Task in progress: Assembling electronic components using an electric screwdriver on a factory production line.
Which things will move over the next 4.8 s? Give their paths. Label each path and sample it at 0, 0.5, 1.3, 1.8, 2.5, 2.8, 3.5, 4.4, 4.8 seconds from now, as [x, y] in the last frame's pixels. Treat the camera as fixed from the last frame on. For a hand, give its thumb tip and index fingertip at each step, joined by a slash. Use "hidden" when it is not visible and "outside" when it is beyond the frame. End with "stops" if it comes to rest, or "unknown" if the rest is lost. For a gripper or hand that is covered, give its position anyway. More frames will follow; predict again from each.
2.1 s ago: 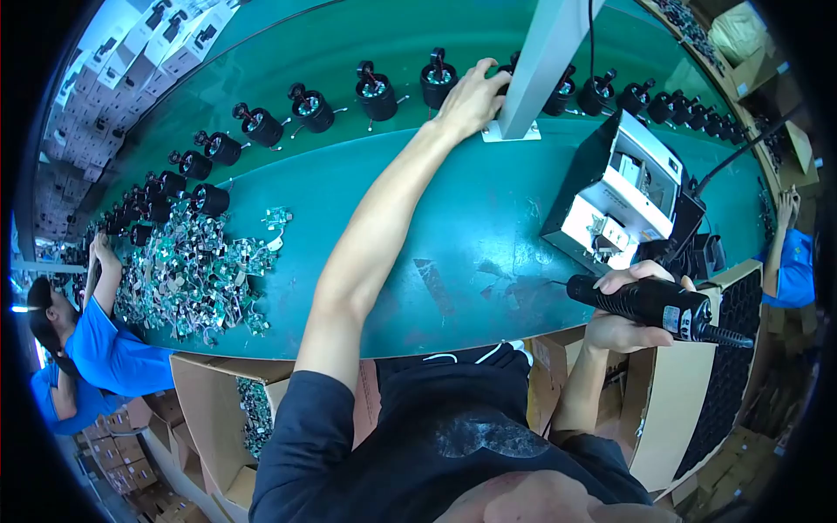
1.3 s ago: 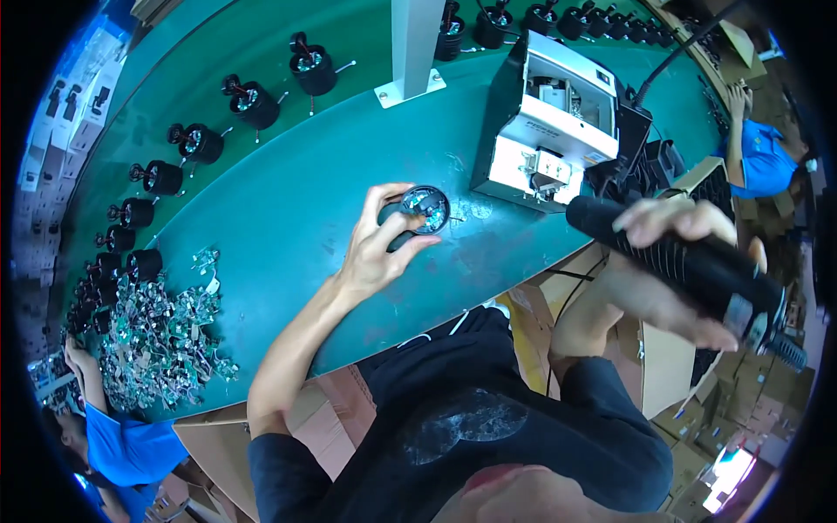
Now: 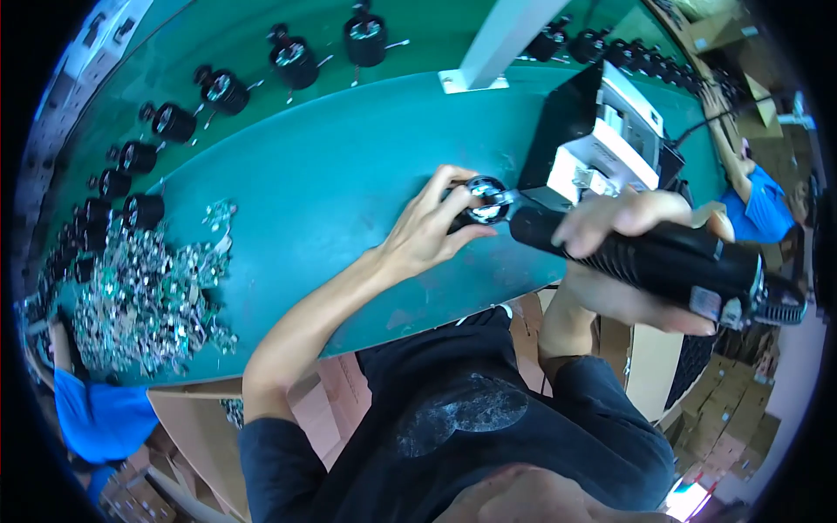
black electric screwdriver: [647, 256] [709, 241] [658, 260] [656, 249] [646, 248] [636, 250] [637, 272] [640, 241] [634, 239]
black cylindrical lamp housing: [479, 203] [485, 209] [492, 224] [493, 220] [445, 124] [400, 29] [361, 29] stops
left hand: [482, 237]/[477, 204] [485, 242]/[490, 183] [485, 249]/[497, 193] [486, 248]/[496, 191] [452, 143]/[419, 99] [415, 40]/[376, 21] [426, 38]/[388, 9] [441, 51]/[431, 61] [426, 49]/[421, 55]
right hand: [702, 370]/[746, 222] [747, 319]/[749, 212] [714, 356]/[749, 231] [703, 359]/[740, 215] [678, 290]/[672, 206] [659, 295]/[657, 204] [663, 326]/[675, 233] [686, 284]/[675, 196] [679, 289]/[661, 203]

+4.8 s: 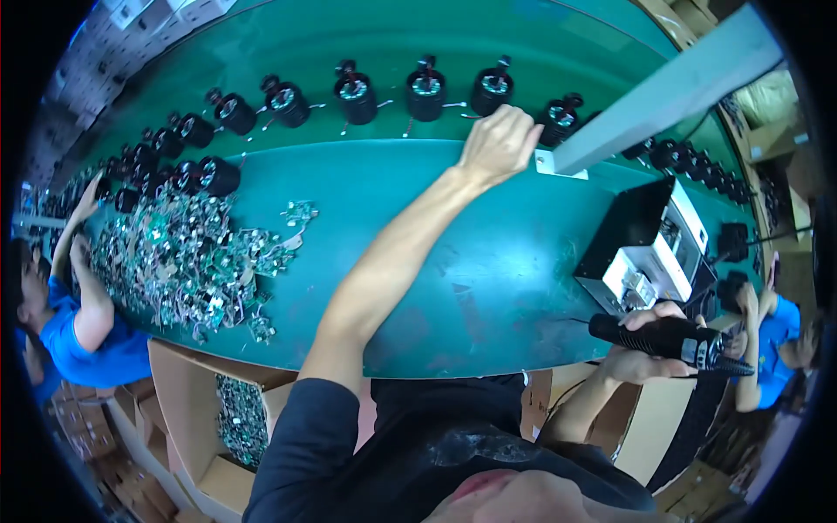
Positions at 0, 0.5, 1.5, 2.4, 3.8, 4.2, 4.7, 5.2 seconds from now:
black electric screwdriver: [660, 337] [662, 349] [693, 399] [667, 358] [712, 382] [697, 376] [678, 357] [671, 360]
black cylindrical lamp housing: [557, 122] [551, 122] [539, 273] [551, 280] [545, 281] [543, 293] [548, 299] [544, 289]
left hand: [535, 128]/[529, 132] [545, 147]/[555, 122] [544, 299]/[542, 285] [545, 307]/[546, 285] [546, 305]/[565, 264] [539, 310]/[566, 266] [535, 314]/[568, 274] [539, 314]/[566, 274]
right hand: [687, 384]/[690, 311] [675, 395]/[696, 324] [697, 459]/[743, 381] [694, 438]/[740, 342] [721, 455]/[769, 374] [720, 440]/[757, 355] [701, 440]/[751, 347] [682, 451]/[739, 341]

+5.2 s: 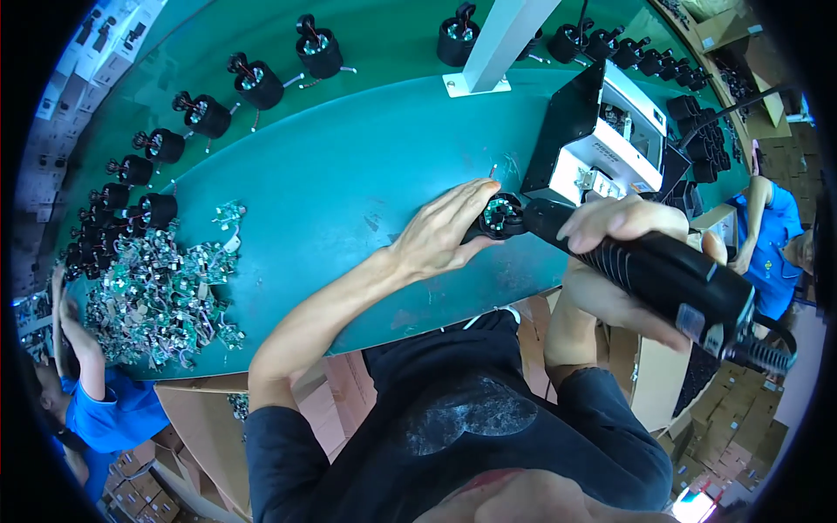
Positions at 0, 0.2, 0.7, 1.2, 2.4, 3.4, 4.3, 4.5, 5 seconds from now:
black electric screwdriver: [643, 265] [677, 286] [641, 264] [643, 274] [651, 264] [628, 252] [676, 301] [660, 280] [655, 274]
black cylindrical lamp housing: [497, 217] [490, 208] [308, 58] stops
black cylindrical lamp housing: [456, 41] [456, 41] [456, 41] [449, 38] [490, 206] [494, 208] [498, 225] stops
left hand: [491, 244]/[503, 194] [481, 214]/[481, 164] [391, 38]/[351, 16] [445, 55]/[434, 39] [488, 234]/[489, 215] [493, 236]/[492, 221] [483, 248]/[502, 195] stops
right hand: [686, 381]/[732, 225] [714, 365]/[739, 249] [648, 280]/[661, 222] [653, 295]/[667, 235] [714, 363]/[740, 225] [692, 360]/[708, 191] [721, 389]/[765, 281] [709, 385]/[756, 268] [702, 376]/[747, 256]

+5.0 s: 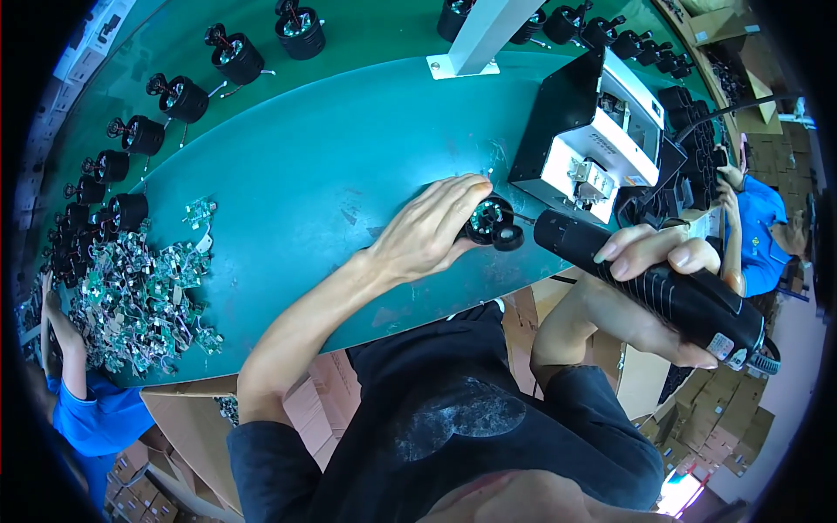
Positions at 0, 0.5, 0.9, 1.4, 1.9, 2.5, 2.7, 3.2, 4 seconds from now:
black electric screwdriver: [654, 278] [652, 270] [661, 279] [633, 250] [637, 253] [688, 308] [709, 251] [665, 258] [667, 287]
black cylindrical lamp housing: [488, 220] [488, 224] [463, 185] [346, 21] [339, 25] stops
black cylindrical lamp housing: [454, 18] [454, 18] [454, 18] [454, 18] [444, 13] [483, 170] [483, 183] stops
left hand: [469, 239]/[490, 186] [471, 241]/[489, 189] [469, 210]/[462, 154] [375, 30]/[326, 14] [435, 36]/[433, 14] [463, 190]/[452, 169] [474, 214]/[464, 193] [482, 210]/[473, 192] [480, 211]/[467, 191]
right hand: [697, 383]/[750, 268] [692, 376]/[745, 248] [690, 349]/[710, 247] [655, 299]/[660, 205] [663, 305]/[666, 215] [701, 378]/[743, 289] [733, 327]/[750, 210] [728, 318]/[725, 207] [721, 363]/[753, 252]

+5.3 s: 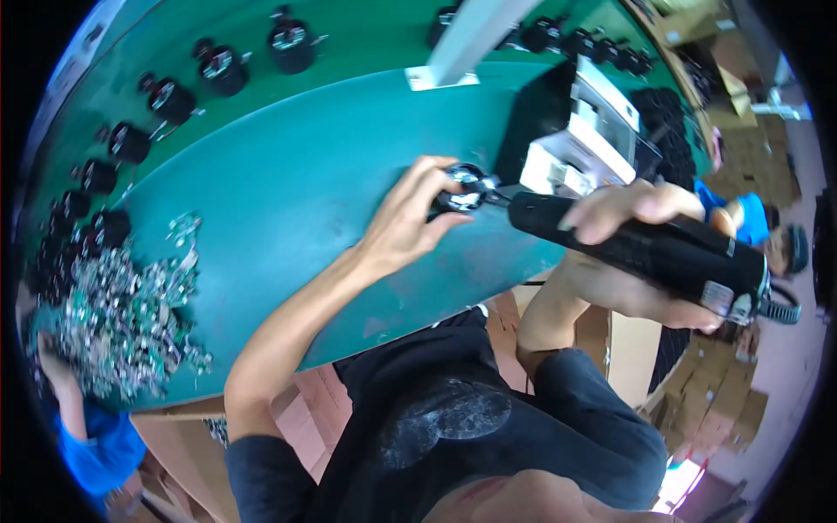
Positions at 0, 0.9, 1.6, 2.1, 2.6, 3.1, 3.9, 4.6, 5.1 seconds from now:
black electric screwdriver: [643, 250] [650, 262] [640, 254] [638, 252] [633, 258] [622, 250] [620, 261] [673, 241] [631, 260]
black cylindrical lamp housing: [459, 188] [474, 212] [478, 209] [479, 213] [478, 214] [340, 24] [319, 36] stops
black cylindrical lamp housing: [443, 29] [443, 29] [443, 29] [443, 29] [443, 29] [443, 29] [423, 23] [471, 197] [469, 204]
left hand: [466, 222]/[461, 195] [463, 234]/[474, 181] [467, 233]/[477, 181] [468, 237]/[478, 181] [465, 232]/[477, 180] [367, 41]/[318, 14] [417, 45]/[406, 28] [460, 237]/[448, 210] [471, 234]/[463, 206]
right hand: [702, 358]/[740, 215] [703, 351]/[742, 246] [697, 348]/[733, 229] [699, 345]/[728, 216] [682, 358]/[728, 230] [659, 294]/[656, 211] [639, 316]/[649, 229] [726, 313]/[718, 193] [696, 353]/[729, 231]

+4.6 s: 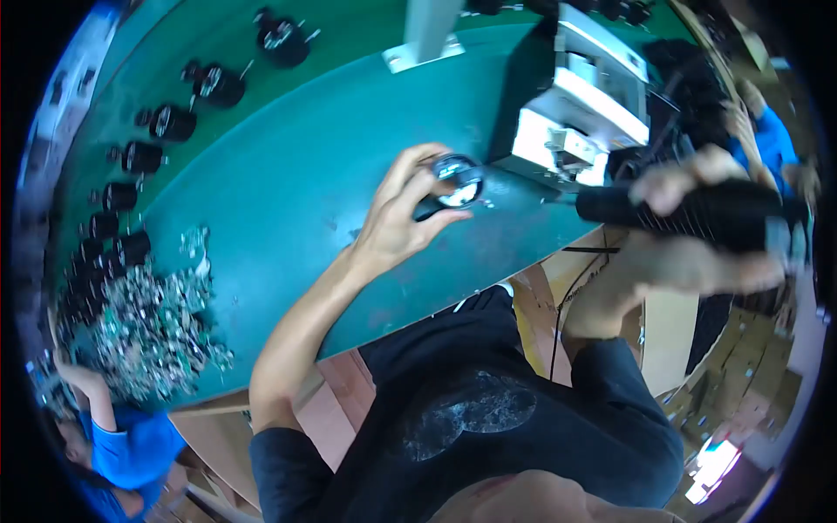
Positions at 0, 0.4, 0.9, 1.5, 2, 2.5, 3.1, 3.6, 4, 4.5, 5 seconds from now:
black electric screwdriver: [687, 213] [631, 242] [604, 226] [705, 218] [703, 214] [658, 251] [646, 231] [650, 231] [646, 231] [636, 222] [641, 230]
black cylindrical lamp housing: [451, 183] [454, 190] [459, 188] [452, 191] [459, 199] [467, 209] [465, 203] [466, 204] [465, 203] [466, 202] [284, 46]
left hand: [456, 225]/[439, 198] [468, 220]/[452, 193] [470, 219]/[453, 195] [461, 223]/[451, 156] [460, 227]/[457, 169] [460, 230]/[465, 175] [463, 229]/[464, 170] [464, 231]/[464, 171] [464, 230]/[462, 170] [463, 227]/[458, 170] [332, 50]/[284, 38]
right hand: [755, 307]/[738, 147] [714, 360]/[753, 200] [687, 359]/[695, 144] [740, 327]/[760, 179] [751, 309]/[758, 168] [722, 367]/[771, 226] [723, 352]/[760, 193] [726, 355]/[756, 186] [730, 344]/[748, 171] [704, 356]/[740, 170] [701, 318]/[706, 202]

